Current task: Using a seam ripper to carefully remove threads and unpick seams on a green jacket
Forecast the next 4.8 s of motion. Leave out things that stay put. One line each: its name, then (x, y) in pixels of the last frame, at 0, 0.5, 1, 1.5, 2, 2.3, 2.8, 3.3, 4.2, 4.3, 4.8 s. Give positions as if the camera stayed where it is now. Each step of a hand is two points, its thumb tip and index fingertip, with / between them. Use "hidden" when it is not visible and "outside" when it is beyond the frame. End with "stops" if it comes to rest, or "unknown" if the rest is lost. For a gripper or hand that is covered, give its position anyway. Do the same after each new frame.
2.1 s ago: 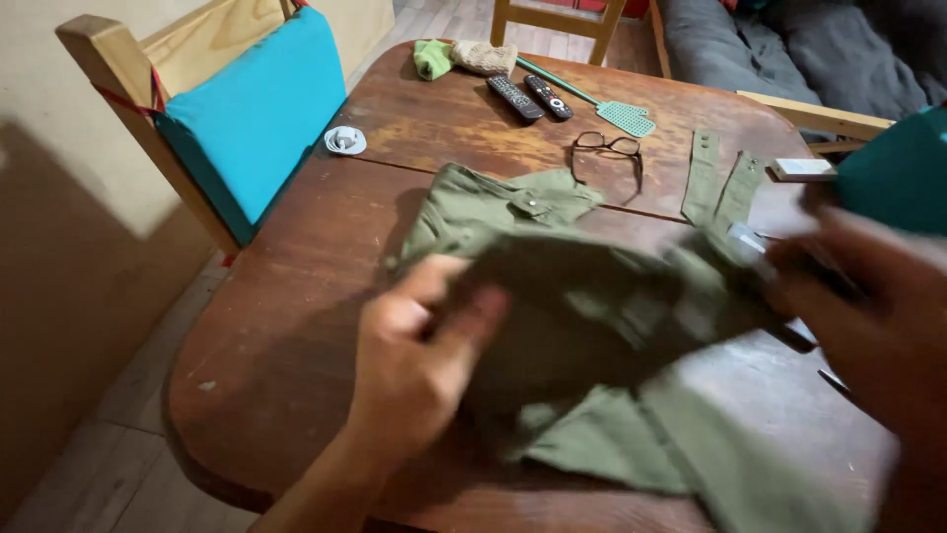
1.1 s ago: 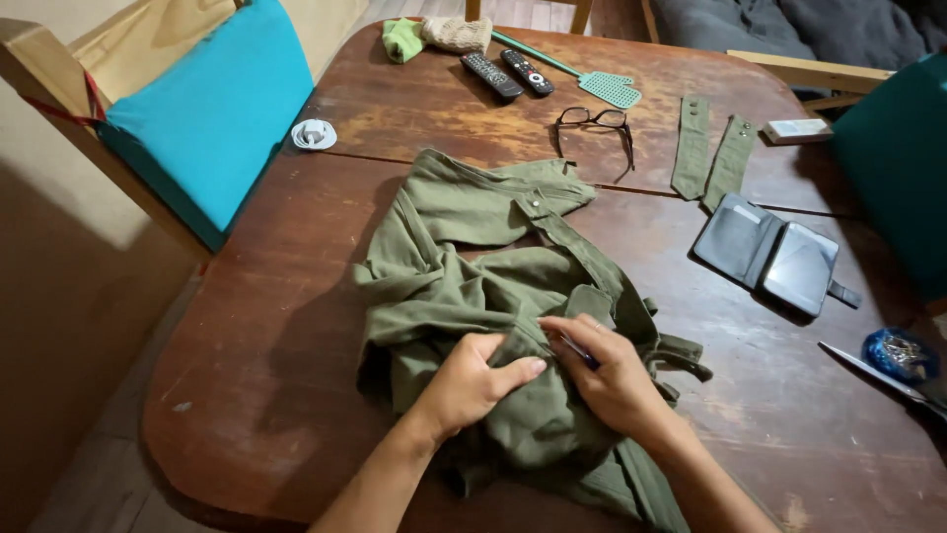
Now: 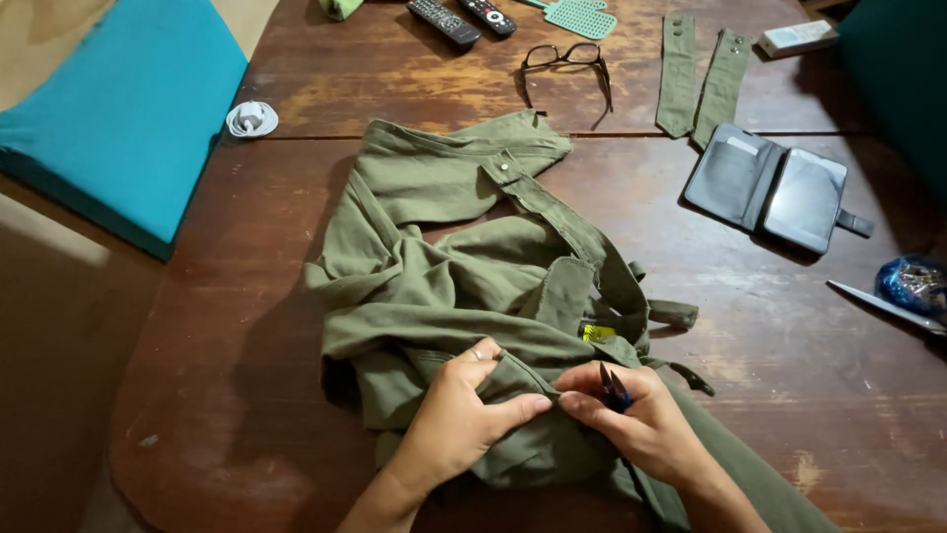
small blue thread snips: (614, 388) (581, 387) (553, 423) (562, 394) (560, 394) (557, 390) (554, 390) (582, 393) (598, 380) (569, 399) (554, 388)
right hand: (563, 404)/(558, 395) (559, 377)/(558, 380) (570, 430)/(572, 436) (569, 404)/(587, 426) (566, 401)/(580, 426) (565, 401)/(579, 424) (558, 400)/(577, 419) (558, 395)/(554, 369) (575, 380)/(575, 379) (581, 408)/(585, 414) (557, 402)/(583, 422)

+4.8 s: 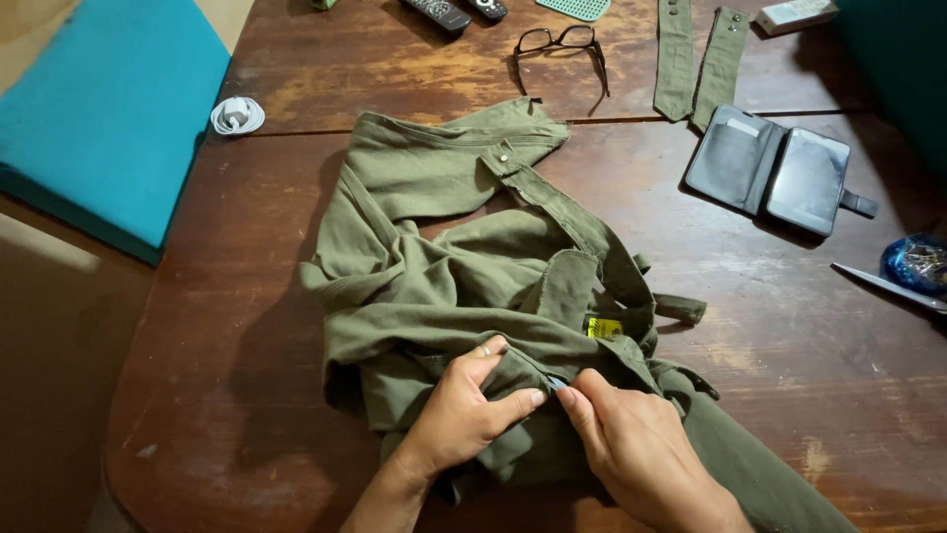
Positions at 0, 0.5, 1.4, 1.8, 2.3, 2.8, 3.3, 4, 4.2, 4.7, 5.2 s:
left hand: (540, 391)/(537, 392) (542, 392)/(543, 386) (536, 398)/(537, 390) (533, 397)/(540, 366) (535, 398)/(525, 397) (534, 400)/(532, 396) (526, 402)/(513, 406) (527, 401)/(534, 394) (526, 400)/(534, 391) (526, 401)/(533, 390) (524, 401)/(536, 380)
right hand: (563, 399)/(590, 418) (559, 394)/(587, 413) (567, 380)/(574, 425) (561, 390)/(581, 424) (556, 393)/(586, 417) (559, 395)/(549, 370) (547, 379)/(545, 363) (562, 406)/(589, 428) stops

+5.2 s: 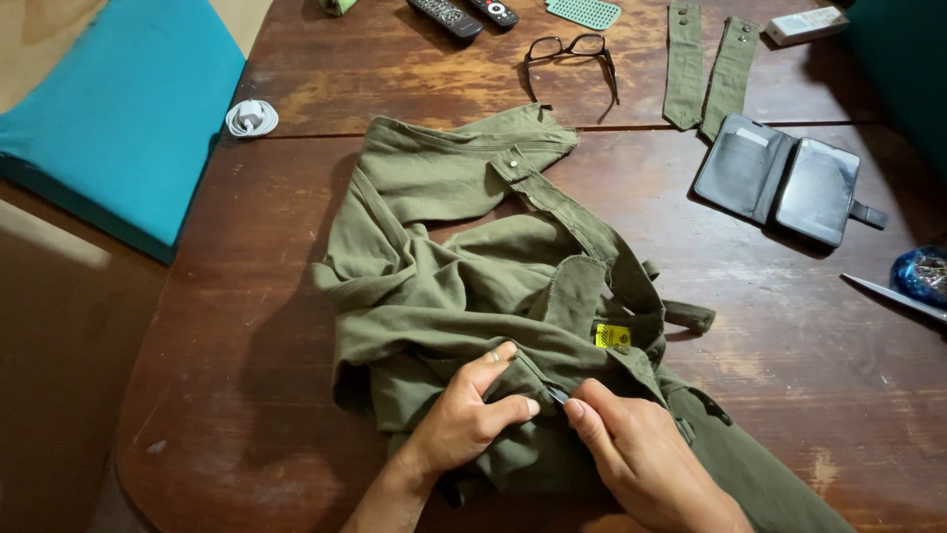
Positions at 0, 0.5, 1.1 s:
left hand: (532, 405)/(544, 384) (531, 405)/(542, 372) (534, 402)/(532, 402)

